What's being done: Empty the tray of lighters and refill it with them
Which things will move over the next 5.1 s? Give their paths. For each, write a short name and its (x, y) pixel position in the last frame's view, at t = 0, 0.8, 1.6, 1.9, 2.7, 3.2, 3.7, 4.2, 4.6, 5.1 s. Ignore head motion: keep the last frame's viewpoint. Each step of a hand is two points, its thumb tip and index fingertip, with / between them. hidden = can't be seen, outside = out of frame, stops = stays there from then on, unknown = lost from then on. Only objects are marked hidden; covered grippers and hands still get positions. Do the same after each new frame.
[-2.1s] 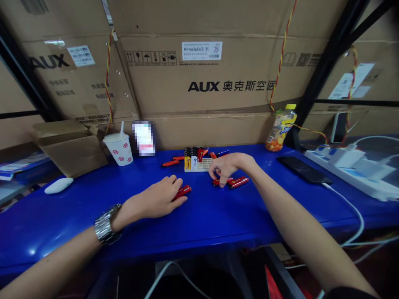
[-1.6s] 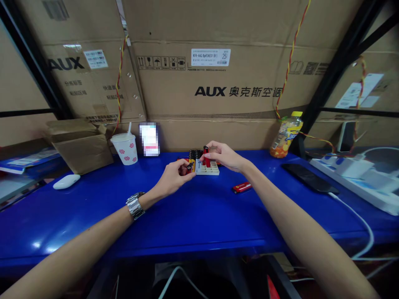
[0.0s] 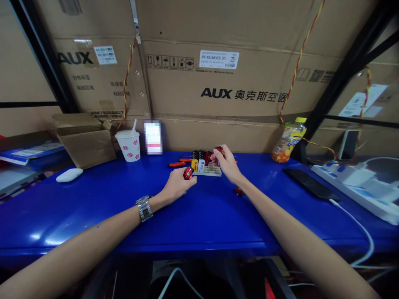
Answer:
red lighter: (188, 174) (189, 174) (192, 171) (212, 160) (208, 163) (209, 163) hidden hidden hidden hidden
red lighter: (217, 154) (210, 157) hidden hidden hidden hidden hidden hidden hidden hidden
red lighter: (239, 192) (239, 192) (239, 192) (239, 192) (239, 192) (239, 192) (231, 182) (217, 157) (216, 155) (213, 154)
left hand: (197, 179)/(188, 179) (197, 178)/(189, 180) (196, 179)/(193, 168) (196, 178)/(194, 170) (197, 180)/(196, 172) (197, 180)/(196, 173) (196, 179)/(195, 173) (197, 179)/(197, 174) (199, 180)/(199, 177) (199, 182)/(200, 178)
right hand: (213, 149)/(214, 152) (208, 160)/(209, 151) (195, 167)/(198, 171) (216, 156)/(218, 158) (206, 162)/(209, 161) (211, 164)/(216, 166) (230, 189)/(226, 184) (211, 152)/(214, 164) (216, 151)/(225, 164) (214, 153)/(212, 159)

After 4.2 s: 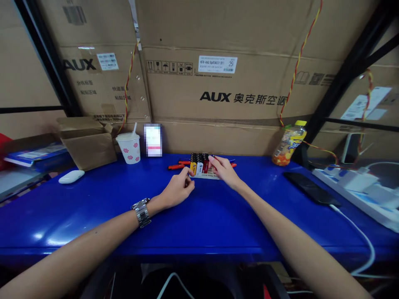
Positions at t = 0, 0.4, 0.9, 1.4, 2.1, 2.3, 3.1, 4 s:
red lighter: (211, 162) (212, 159) (209, 159) (206, 173) (208, 178) (207, 166) (205, 169) (205, 169)
left hand: (194, 183)/(194, 178) (195, 184)/(196, 180) (196, 186)/(197, 181) (195, 185)/(196, 181) (190, 179)/(192, 177) (180, 173)/(182, 168) (178, 169)/(174, 168) (176, 160)/(178, 162)
right hand: (208, 156)/(211, 167) (214, 155)/(222, 168) (211, 157)/(209, 163) (207, 163)/(212, 164) (201, 179)/(205, 175) (208, 165)/(211, 162) (228, 170)/(221, 161) (224, 169)/(218, 168)

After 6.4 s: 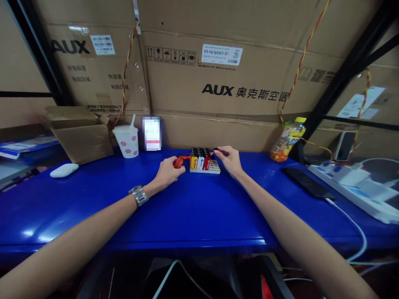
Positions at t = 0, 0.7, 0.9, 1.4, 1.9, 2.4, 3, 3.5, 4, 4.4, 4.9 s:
orange lighter: (178, 163) (183, 164) (189, 166) (221, 147) (214, 155) hidden hidden hidden hidden hidden hidden
orange lighter: (185, 157) (185, 157) (185, 157) (186, 157) (186, 159) (181, 161) (180, 161) (174, 153) stops
orange lighter: hidden (239, 164) (239, 164) (239, 164) (239, 164) (238, 163) (239, 160) (239, 150) (236, 152) (233, 154) hidden
left hand: (185, 169)/(178, 167) (188, 168)/(185, 169) (193, 170)/(193, 169) (181, 158)/(186, 154) (182, 162)/(182, 160) (181, 164)/(178, 162) (180, 153)/(176, 154) (182, 150)/(181, 154) (184, 150)/(172, 160) (181, 158)/(174, 162) (179, 160)/(174, 159)
right hand: (214, 150)/(215, 149) (215, 153)/(212, 151) (209, 151)/(207, 154) (229, 140)/(231, 146) (213, 152)/(212, 151) (235, 154)/(237, 155) (236, 162)/(242, 161) (234, 145)/(240, 149) (235, 140)/(236, 153) (237, 141)/(232, 153) unknown

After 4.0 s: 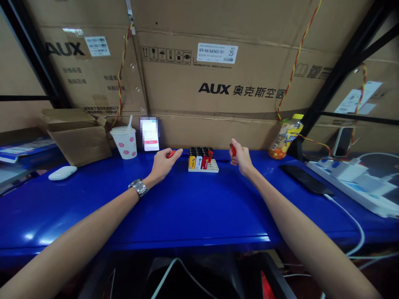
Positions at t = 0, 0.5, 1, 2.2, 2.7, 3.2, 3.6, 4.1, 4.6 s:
orange lighter: (171, 154) (173, 155) (173, 154) (180, 157) (212, 148) (212, 157) (211, 161) stops
orange lighter: (233, 150) (230, 152) hidden (210, 156) hidden hidden hidden hidden hidden
left hand: (181, 150)/(170, 160) (179, 157)/(171, 162) (177, 160)/(172, 159) (183, 162)/(180, 161) (192, 163)/(188, 156) (183, 158)/(182, 156) (179, 158)/(181, 158) (186, 169)/(188, 154) (187, 169)/(187, 158)

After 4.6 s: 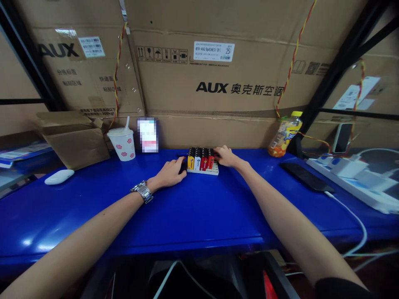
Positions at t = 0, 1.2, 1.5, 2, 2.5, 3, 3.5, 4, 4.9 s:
orange lighter: (216, 154) (223, 147) (225, 144) (227, 145) (222, 145) (221, 162) (211, 163) (210, 163) (207, 150)
left hand: (186, 170)/(187, 158) (186, 170)/(188, 162) (186, 170)/(188, 163) (186, 170)/(187, 165) stops

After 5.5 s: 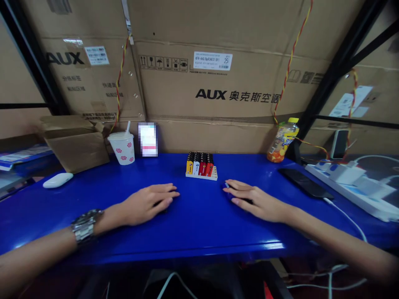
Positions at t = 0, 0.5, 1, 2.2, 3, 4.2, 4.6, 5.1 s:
blue lighter: hidden hidden (207, 172) (211, 156) (212, 162) (207, 172) stops
left hand: (170, 200)/(180, 194) (200, 175)/(198, 177) (190, 182)/(193, 173) (194, 172)/(184, 175) (194, 172)/(183, 176) (192, 176)/(186, 177) stops
right hand: (234, 201)/(221, 190) (200, 172)/(201, 172) (213, 170)/(208, 172) (213, 156)/(219, 158) (206, 159)/(211, 161) (207, 163)/(208, 181) stops

